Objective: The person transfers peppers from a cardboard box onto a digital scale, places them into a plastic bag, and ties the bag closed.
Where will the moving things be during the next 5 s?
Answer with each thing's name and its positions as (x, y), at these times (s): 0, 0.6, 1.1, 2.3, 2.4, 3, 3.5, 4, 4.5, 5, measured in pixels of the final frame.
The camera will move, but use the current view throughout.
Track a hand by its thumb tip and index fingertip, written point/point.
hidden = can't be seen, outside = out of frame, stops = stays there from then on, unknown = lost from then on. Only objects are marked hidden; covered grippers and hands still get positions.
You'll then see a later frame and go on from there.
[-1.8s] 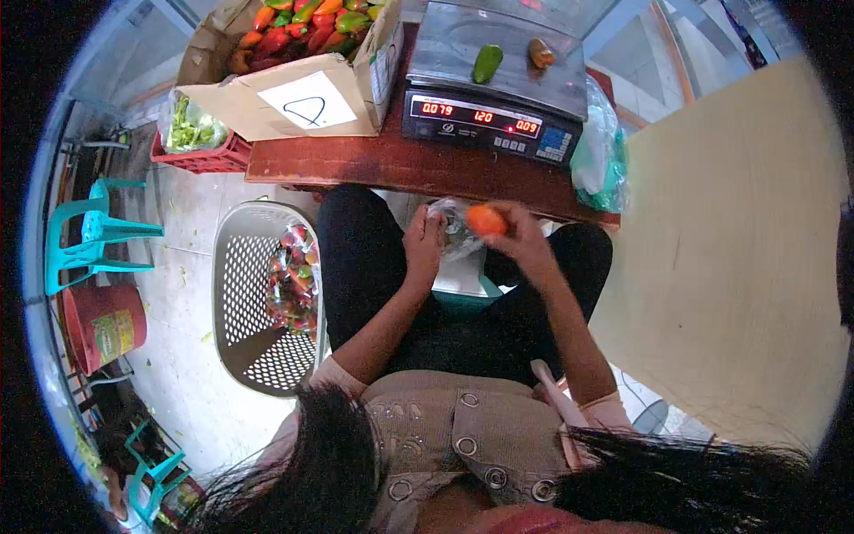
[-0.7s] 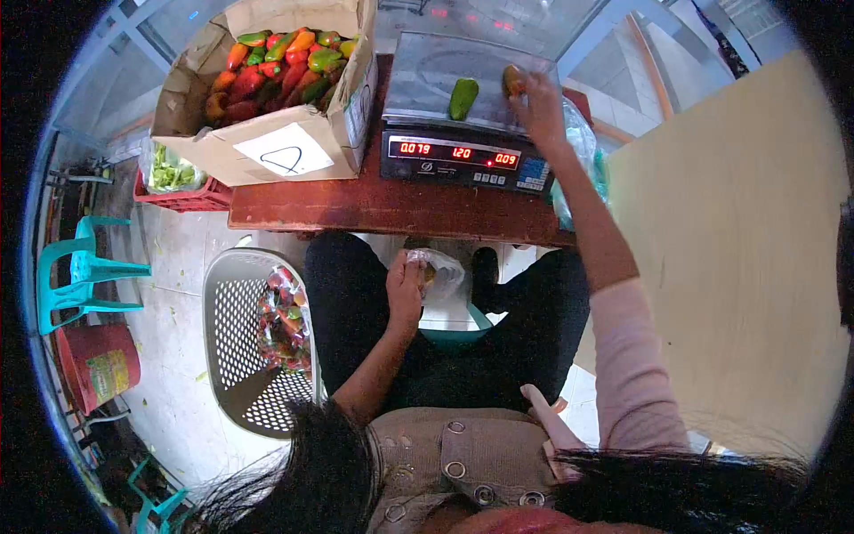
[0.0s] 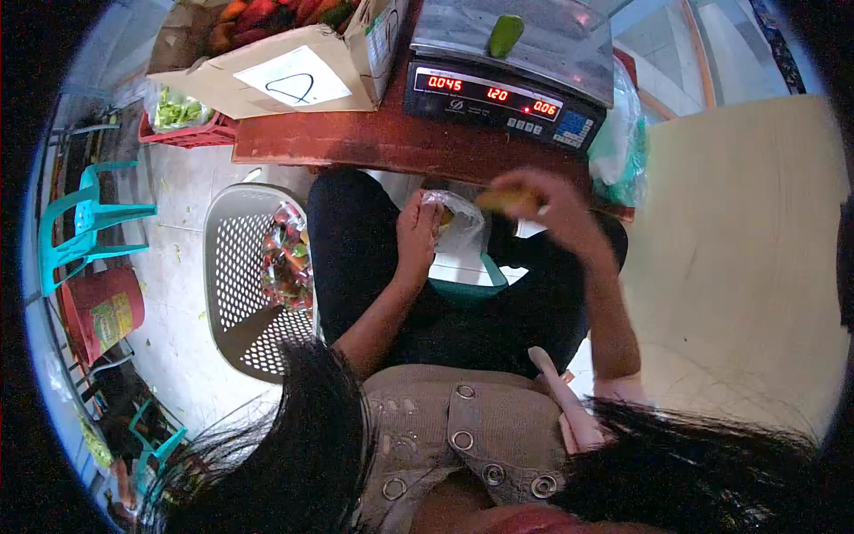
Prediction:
orange-red pepper: hidden hidden (421, 236) (433, 223) (426, 222) hidden hidden hidden (412, 273) (491, 359)
brownish-orange pepper: (508, 202) (442, 241) (449, 238) (445, 227) (436, 226) hidden hidden hidden hidden hidden
green pepper: (506, 35) (506, 35) (506, 35) (506, 35) (493, 32) (466, 231) (445, 209) (444, 216) (442, 244) (415, 291)
clear plastic bag: (454, 224) (437, 235) (431, 227) (452, 223) (446, 222) (453, 229) (437, 221) (446, 223) (452, 255) (462, 336)
left hand: (431, 200)/(439, 204) (420, 211)/(432, 201) (412, 210)/(417, 214) (419, 205)/(426, 196) (417, 207)/(423, 200) (434, 212)/(442, 204) (419, 208)/(427, 205) (416, 206)/(423, 203) (407, 210)/(409, 202) (451, 369)/(453, 270)
right hand: (507, 212)/(501, 186) (460, 262)/(462, 241) (443, 241)/(449, 212) (530, 41)/(497, 12) (513, 35)/(483, 10) (462, 257)/(467, 219) (445, 231)/(453, 204) (460, 241)/(471, 224) (483, 254)/(494, 216) (453, 313)/(445, 289)

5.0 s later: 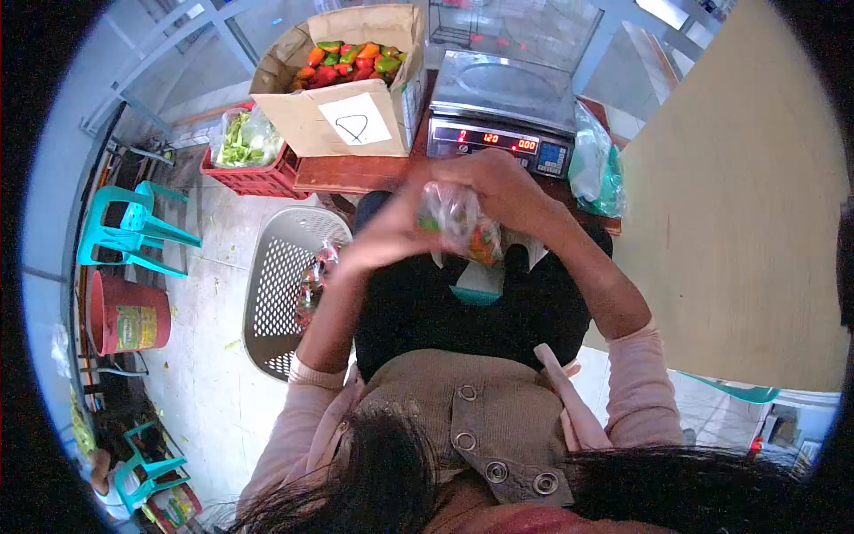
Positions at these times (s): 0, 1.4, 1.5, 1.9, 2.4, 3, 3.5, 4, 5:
orange-red pepper: (480, 244) (429, 276) (423, 276) (429, 283) (438, 291) (450, 303) (422, 297) (421, 278) hidden
brownish-orange pepper: hidden (470, 269) (465, 270) (488, 276) (512, 281) (494, 255) (458, 250) (458, 233) hidden
green pepper: (430, 216) (440, 250) (437, 250) (438, 258) (440, 267) (442, 280) (420, 270) (423, 255) hidden
clear plastic bag: (458, 222) (445, 233) (441, 225) (439, 301) (437, 254) (466, 257) (439, 256) (437, 250) (445, 246)
left hand: (451, 247)/(450, 178) (378, 143)/(403, 119) (407, 172)/(416, 143) (466, 266)/(478, 218) (454, 274)/(470, 247) (453, 239)/(470, 254) (427, 223)/(434, 246) (439, 217)/(443, 227) (437, 206)/(452, 200)
right hand: (450, 197)/(445, 186) (460, 233)/(443, 213) (462, 232)/(446, 211) (444, 246)/(441, 213) (442, 245)/(420, 200) (486, 153)/(479, 125) (508, 136)/(502, 167) (692, 126)/(673, 126) (463, 266)/(436, 212)

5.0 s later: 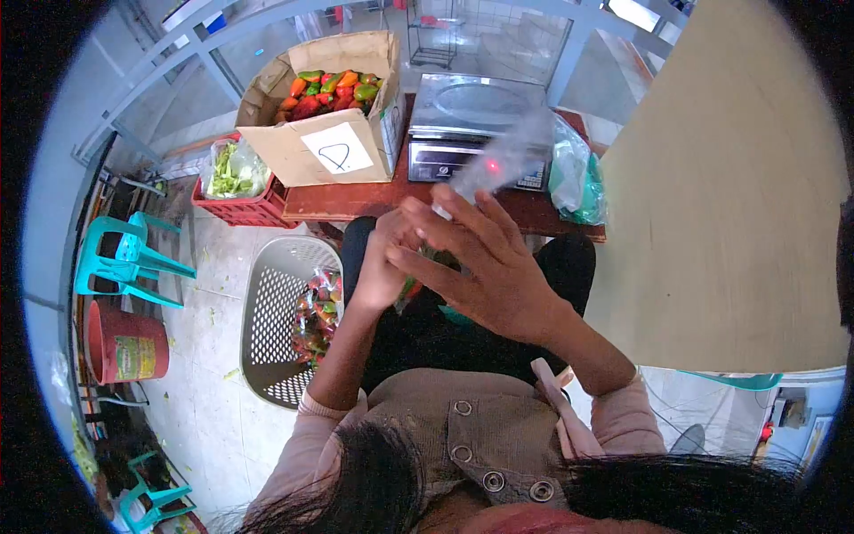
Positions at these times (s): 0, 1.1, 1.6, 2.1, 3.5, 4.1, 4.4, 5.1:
orange-red pepper: hidden hidden (441, 340) (451, 360) (489, 222) (462, 291) (477, 258) hidden
brownish-orange pepper: hidden hidden hidden (503, 303) (463, 205) (476, 245) hidden hidden
green pepper: hidden (418, 284) (429, 330) (442, 333) (515, 229) (491, 332) (457, 249) (459, 255)
clear plastic bag: (424, 267) (424, 268) (445, 315) (468, 322) (487, 216) (485, 281) (485, 222) (458, 250)
left hand: (414, 229)/(428, 222) (434, 265)/(436, 247) (450, 301)/(452, 286) (465, 280)/(464, 268) (438, 176)/(431, 172) (480, 198)/(473, 190) (451, 215)/(447, 208) (449, 221)/(444, 214)
right hand: (440, 285)/(408, 235) (513, 269)/(506, 295) (571, 245)/(542, 264) (493, 192)/(492, 177) (452, 225)/(443, 245) (489, 230)/(455, 227) (479, 239)/(482, 259) (462, 239)/(464, 248)

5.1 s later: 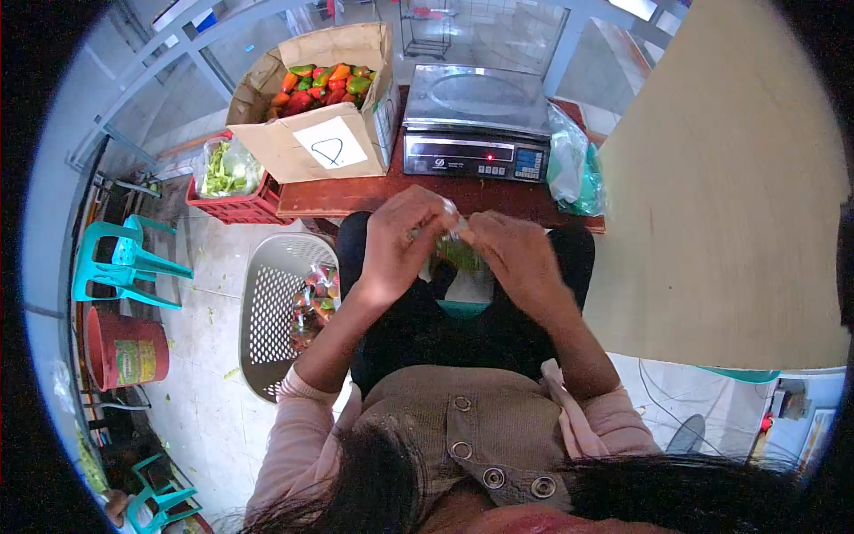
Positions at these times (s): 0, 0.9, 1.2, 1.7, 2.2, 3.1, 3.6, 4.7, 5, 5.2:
green pepper: (458, 252) (430, 234) hidden hidden hidden hidden hidden hidden hidden hidden
clear plastic bag: (456, 247) (426, 254) (393, 274) (385, 270) (376, 266) (477, 177) (475, 173) (468, 189) (472, 183) (474, 185)
left hand: (447, 217)/(442, 211) (407, 238)/(400, 238) (387, 246)/(384, 240) (367, 245)/(363, 239) (353, 244)/(353, 236) (474, 157)/(471, 153) (472, 168)/(470, 153) (468, 161)/(466, 157) stops
right hand: (461, 237)/(463, 245) (411, 260)/(418, 258) (399, 230)/(404, 241) (373, 228)/(377, 234) (362, 226)/(365, 220) (488, 150)/(491, 151) (483, 152)/(486, 152) (475, 159)/(478, 156) stops

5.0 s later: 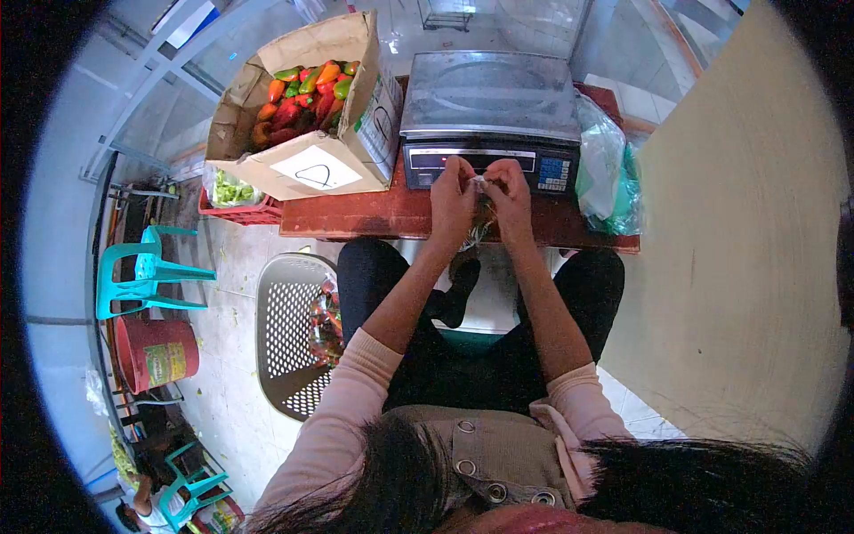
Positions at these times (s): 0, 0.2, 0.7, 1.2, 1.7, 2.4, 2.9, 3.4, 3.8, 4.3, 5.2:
clear plastic bag: (479, 214) (482, 214) (485, 212) (491, 213) (493, 201) (492, 226) (502, 222) (505, 228) (506, 224) (505, 229) (494, 282)
left hand: (473, 181)/(469, 176) (475, 178)/(473, 175) (478, 186)/(479, 183) (493, 188)/(493, 181) (491, 195)/(486, 187) (491, 198)/(485, 194) (500, 197)/(500, 184) (501, 198)/(500, 189) (499, 201)/(499, 185) (503, 203)/(503, 187) (491, 259)/(495, 237)
right hand: (484, 180)/(490, 171) (487, 180)/(493, 171) (492, 181)/(494, 178) (495, 185)/(501, 184) (496, 183)/(504, 187) (520, 178)/(517, 187) (515, 178)/(512, 189) (519, 179)/(515, 188) (517, 180)/(517, 187) (521, 204)/(520, 197) (525, 248)/(516, 252)

